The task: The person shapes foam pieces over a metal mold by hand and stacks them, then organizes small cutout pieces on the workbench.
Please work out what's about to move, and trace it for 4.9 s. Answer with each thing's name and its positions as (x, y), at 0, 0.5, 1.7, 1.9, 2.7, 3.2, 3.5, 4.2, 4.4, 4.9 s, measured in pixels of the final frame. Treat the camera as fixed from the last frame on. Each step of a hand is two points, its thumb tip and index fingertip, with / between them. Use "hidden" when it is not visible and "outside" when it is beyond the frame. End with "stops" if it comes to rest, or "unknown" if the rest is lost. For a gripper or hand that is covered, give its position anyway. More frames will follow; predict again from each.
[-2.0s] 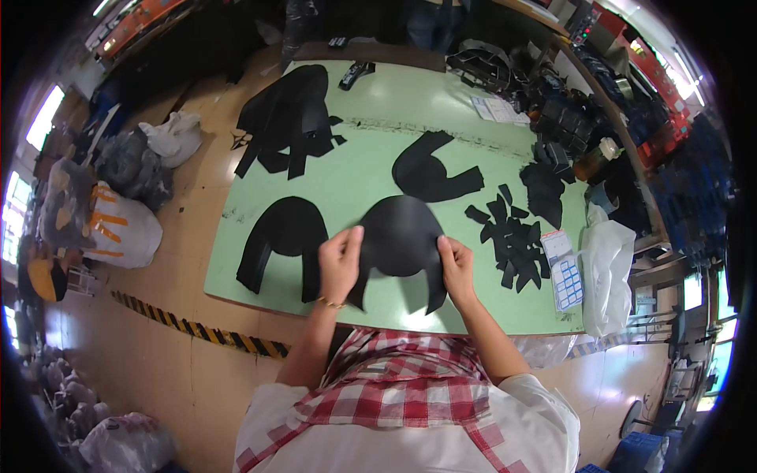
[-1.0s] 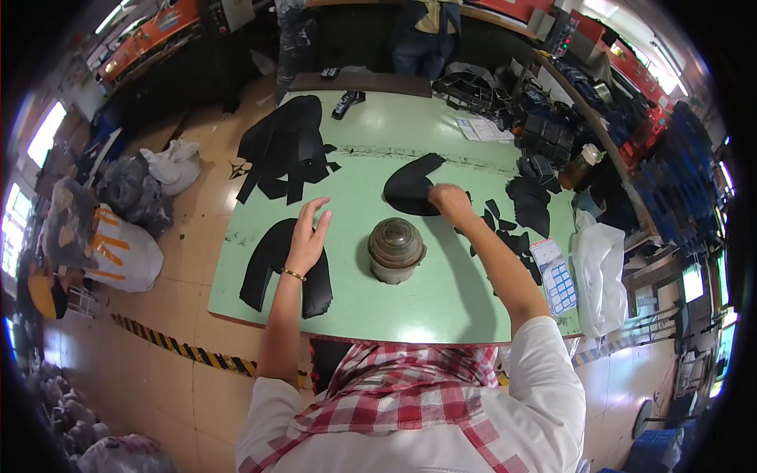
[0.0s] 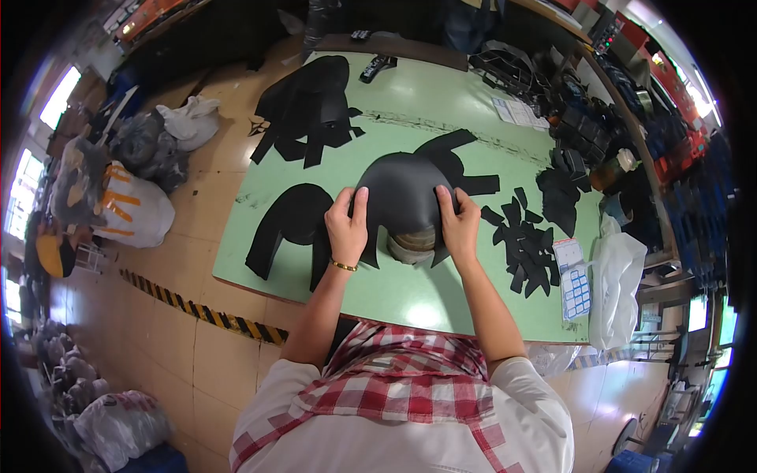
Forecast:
black U-shaped foam piece: (402, 195) (422, 220) (297, 213) (297, 213) (297, 213) (297, 213) (297, 213) hidden hidden hidden
black U-shaped foam piece: (442, 161) (442, 161) (436, 164) (434, 149) (408, 199) (422, 226) (419, 241) (296, 214) stops
black U-shaped foam piece: hidden hidden hidden hidden (438, 161) (438, 161) (438, 161) (438, 161) (437, 157) (397, 135)
left hand: (364, 188)/(360, 200) (388, 213)/(381, 234) (286, 191)/(280, 182) (320, 178)/(325, 165) (375, 188)/(364, 205) (390, 212)/(380, 232) (389, 224)/(381, 244) (253, 200)/(249, 196) (275, 190)/(269, 183) (301, 149)/(364, 145)
right hand: (441, 187)/(454, 211) (449, 220)/(448, 242) (455, 185)/(458, 182) (468, 136)/(472, 142) (441, 188)/(453, 214) (449, 220)/(452, 243) (449, 232)/(448, 254) (452, 194)/(452, 177) (454, 187)/(455, 180) (463, 113)/(455, 121)

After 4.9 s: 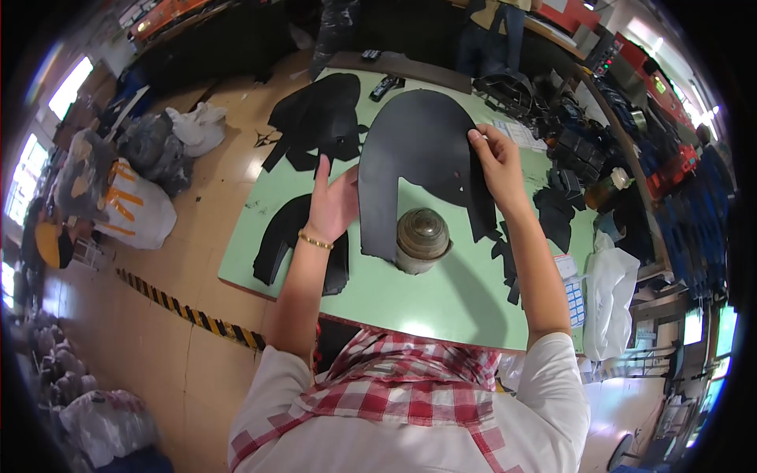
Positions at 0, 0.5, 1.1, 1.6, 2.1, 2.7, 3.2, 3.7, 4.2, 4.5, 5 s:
black U-shaped foam piece: (420, 144) (409, 191) (428, 224) (424, 244) (310, 218) stops
black U-shaped foam piece: hidden (442, 170) (442, 170) (442, 170) (442, 170) (477, 118) (442, 133) (426, 184) (444, 205) (417, 192) (412, 203)
left hand: (323, 156)/(379, 157) (379, 193)/(375, 198) (399, 216)/(385, 237) (394, 230)/(384, 251) (274, 210)/(268, 221) (309, 206)/(308, 199) (336, 191)/(348, 178) (415, 176)/(440, 179) (408, 188)/(440, 200) (385, 179)/(405, 188) (384, 194)/(363, 214)
right hand: (470, 132)/(463, 139) (446, 180)/(449, 198) (451, 221)/(455, 244) (454, 242)/(452, 264) (447, 198)/(457, 186) (513, 117)/(502, 125) (480, 124)/(470, 133) (440, 188)/(453, 140) (506, 168)/(455, 187) (451, 190)/(447, 199) (443, 199)/(455, 225)

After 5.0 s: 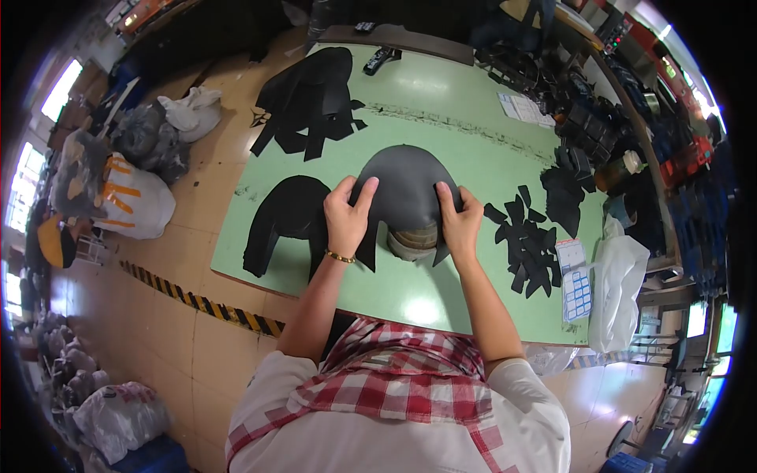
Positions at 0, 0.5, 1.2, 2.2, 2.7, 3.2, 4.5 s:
black U-shaped foam piece: (405, 188) (421, 209) (411, 246) (295, 210) (298, 211) (300, 208) (306, 210)
left hand: (372, 179)/(352, 201) (390, 197)/(375, 222) (371, 229)/(365, 253) (281, 242)/(252, 203) (286, 246)/(263, 189) (284, 247)/(263, 186) (452, 212)/(450, 176)
right hand: (439, 183)/(453, 211) (448, 206)/(456, 231) (442, 249)/(439, 257) (331, 221)/(345, 205) (317, 224)/(340, 202) (314, 214)/(334, 188) (427, 190)/(410, 176)

